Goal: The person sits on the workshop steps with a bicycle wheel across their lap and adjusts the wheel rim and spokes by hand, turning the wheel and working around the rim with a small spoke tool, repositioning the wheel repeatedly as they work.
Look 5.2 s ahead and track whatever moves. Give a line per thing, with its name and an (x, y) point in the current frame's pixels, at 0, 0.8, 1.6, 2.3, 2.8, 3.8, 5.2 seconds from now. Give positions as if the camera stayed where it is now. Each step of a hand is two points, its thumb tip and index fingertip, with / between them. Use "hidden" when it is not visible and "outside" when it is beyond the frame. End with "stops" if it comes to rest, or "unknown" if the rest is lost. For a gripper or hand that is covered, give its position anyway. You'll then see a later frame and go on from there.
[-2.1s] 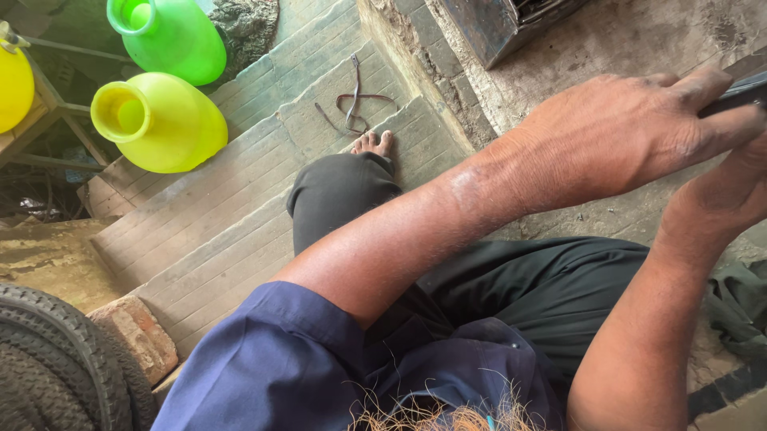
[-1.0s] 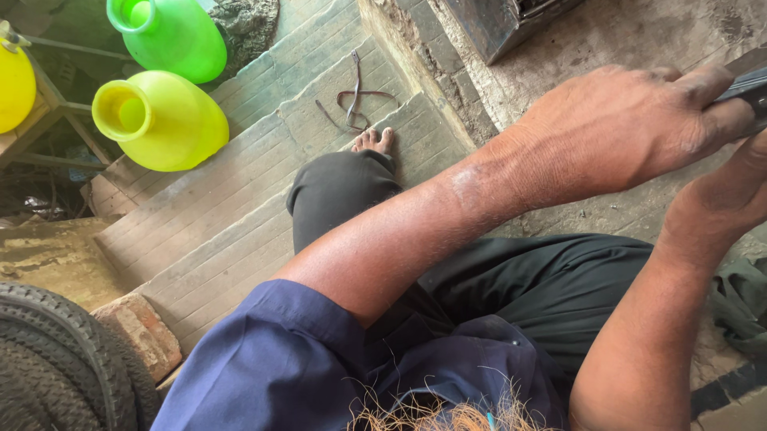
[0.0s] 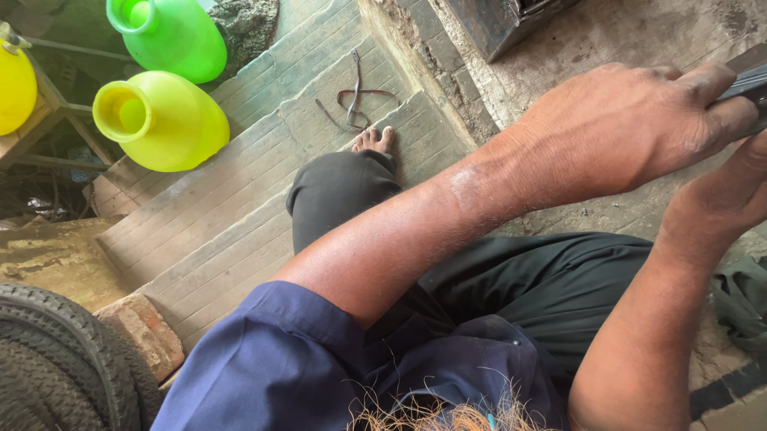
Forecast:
black spoked bicycle wheel: (747, 84) (749, 81) (748, 85) (747, 94) (731, 102) (699, 119) (633, 204)
left hand: (685, 136)/(734, 105) (694, 136)/(729, 108) (686, 138)/(742, 112) (681, 135)/(753, 112) (713, 132)/(731, 108) (673, 108)/(755, 55) (722, 209)/outside
right hand: outside/(727, 95) outside/(728, 92) outside/(732, 96) (763, 158)/(731, 124) (749, 153)/(737, 111) (668, 196)/(662, 190) (696, 184)/(684, 153)

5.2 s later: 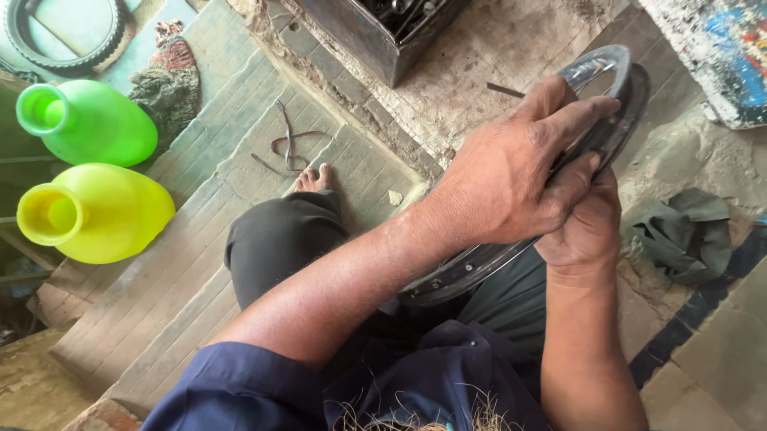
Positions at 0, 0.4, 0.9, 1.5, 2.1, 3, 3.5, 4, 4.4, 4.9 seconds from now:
black spoked bicycle wheel: (527, 186) (527, 202) (509, 215) (507, 217) (512, 212) (505, 217) (476, 189) (472, 190) stops
left hand: (587, 174)/(608, 99) (608, 155)/(641, 92) (578, 179)/(599, 129) (538, 213)/(562, 187) (512, 215)/(535, 190) (500, 199)/(513, 178) (514, 200)/(525, 178) (497, 186)/(508, 173) (489, 180)/(495, 168) (486, 184)/(501, 168)
right hand: (573, 155)/(558, 131) (578, 177)/(569, 151) (552, 175)/(541, 148) (505, 195)/(513, 162) (499, 193)/(503, 162) (493, 165)/(491, 149) (489, 168)/(477, 153) (489, 171)/(468, 177) (487, 172)/(468, 181) (487, 173)/(469, 186)

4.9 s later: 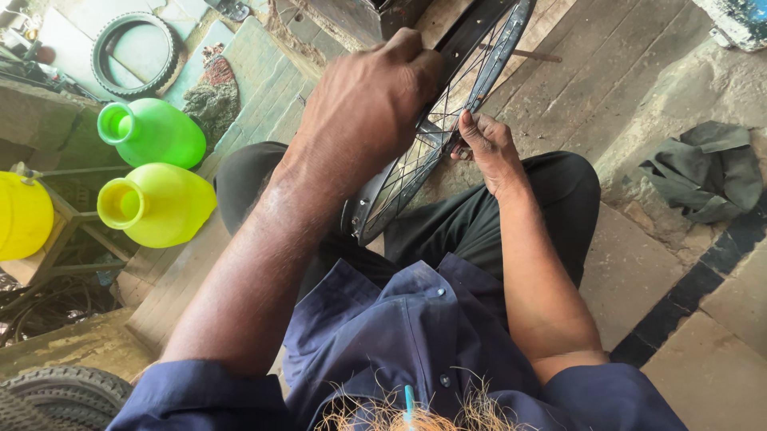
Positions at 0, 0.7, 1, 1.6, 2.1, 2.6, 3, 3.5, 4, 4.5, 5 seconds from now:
black spoked bicycle wheel: (434, 122) (434, 130) (432, 131) (432, 129) (432, 130) (446, 129) (462, 128) (467, 125) (463, 131) (442, 123) (448, 118)
left hand: (419, 86)/(432, 71) (433, 96)/(440, 79) (427, 98)/(429, 80) (436, 96)/(441, 72) (431, 100)/(428, 84) (489, 124)/(492, 113) (476, 101)/(498, 70) (423, 106)/(455, 73) (428, 129)/(434, 115) (426, 114)/(435, 103) (422, 111)/(437, 83)
right hand: (465, 114)/(456, 133) (464, 119)/(456, 139) (465, 120)/(457, 140) (465, 121)/(457, 141) (465, 120)/(458, 140) (525, 97)/(490, 114) (572, 86)/(542, 92) (525, 123)/(536, 120) (514, 106)/(502, 110) (461, 135)/(461, 121) (472, 121)/(472, 125)

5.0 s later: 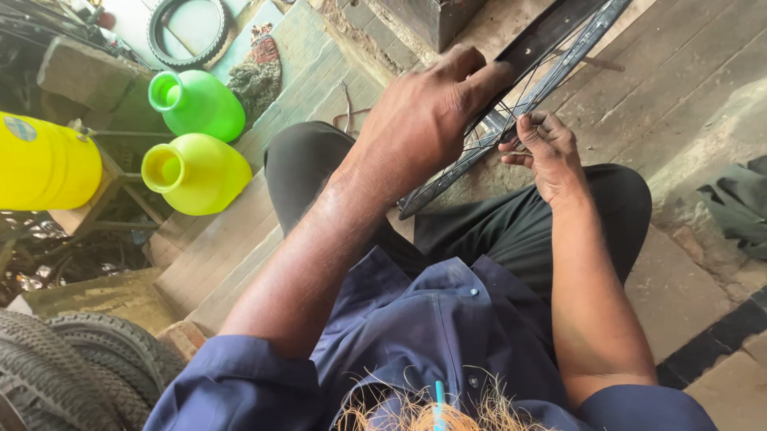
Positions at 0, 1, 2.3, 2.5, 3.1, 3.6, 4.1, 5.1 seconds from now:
black spoked bicycle wheel: (501, 114) (504, 112) (503, 115) (504, 115) (500, 114) (515, 120) (521, 124) (514, 129)
left hand: (482, 101)/(503, 73) (492, 110)/(502, 82) (498, 112)/(500, 85) (496, 111)/(496, 87) (480, 106)/(491, 87) (497, 125)/(510, 106) (466, 140)/(493, 108) (478, 157)/(494, 146)
right hand: (523, 120)/(522, 125) (522, 123)/(517, 126) (522, 124)/(518, 128) (523, 124)/(517, 127) (521, 126)/(518, 122) (605, 123)/(564, 128) (645, 80)/(640, 89) (568, 124)/(538, 116)

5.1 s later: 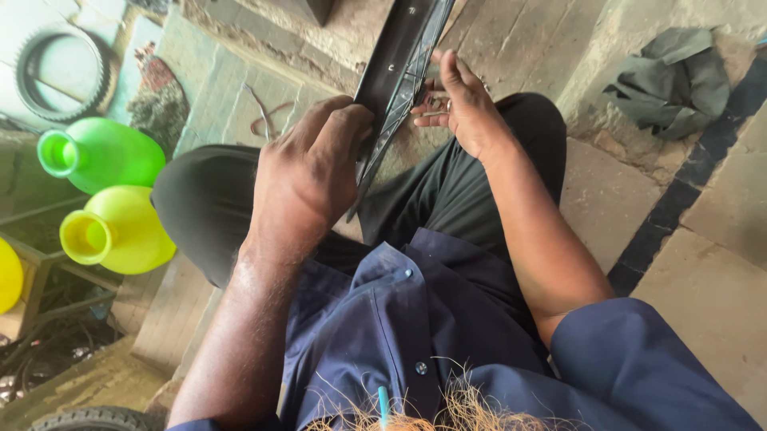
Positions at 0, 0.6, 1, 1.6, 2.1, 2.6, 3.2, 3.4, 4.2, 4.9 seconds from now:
black spoked bicycle wheel: (398, 86) (372, 76) (373, 93) (433, 72) (433, 71) (433, 71) (426, 73) (422, 75) (400, 86) (391, 85)
left hand: (356, 133)/(365, 116) (337, 88)/(346, 60) (342, 65)/(344, 46) (430, 123)/(442, 39) (441, 128)/(456, 58) (441, 123)/(456, 60) (443, 140)/(448, 64) (430, 131)/(443, 65) (387, 125)/(394, 88) (380, 137)/(386, 78)
right hand: (455, 62)/(431, 62) (430, 80)/(428, 104) (425, 85)/(435, 116) (449, 71)/(431, 56) (454, 54)/(429, 84) (452, 66)/(429, 81) (452, 73)/(442, 93) (441, 75)/(435, 108) (406, 100)/(397, 92) (391, 116)/(381, 87)

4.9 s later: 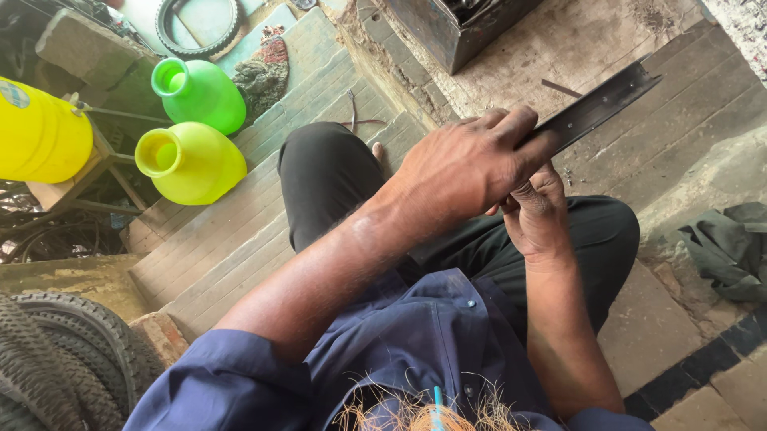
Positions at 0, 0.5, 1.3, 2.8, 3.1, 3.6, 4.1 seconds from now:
left hand: (506, 188)/(540, 146) (503, 192)/(538, 148) (514, 185)/(532, 156) (509, 167)/(526, 143) (509, 170)/(523, 146) (513, 172)/(539, 142) (531, 169)/(552, 121)
right hand: (511, 175)/(505, 149) (512, 182)/(511, 145) (556, 172)/(528, 154) (561, 179)/(564, 172) (563, 155)/(571, 157) (572, 141)/(541, 145) (551, 159)/(520, 149)

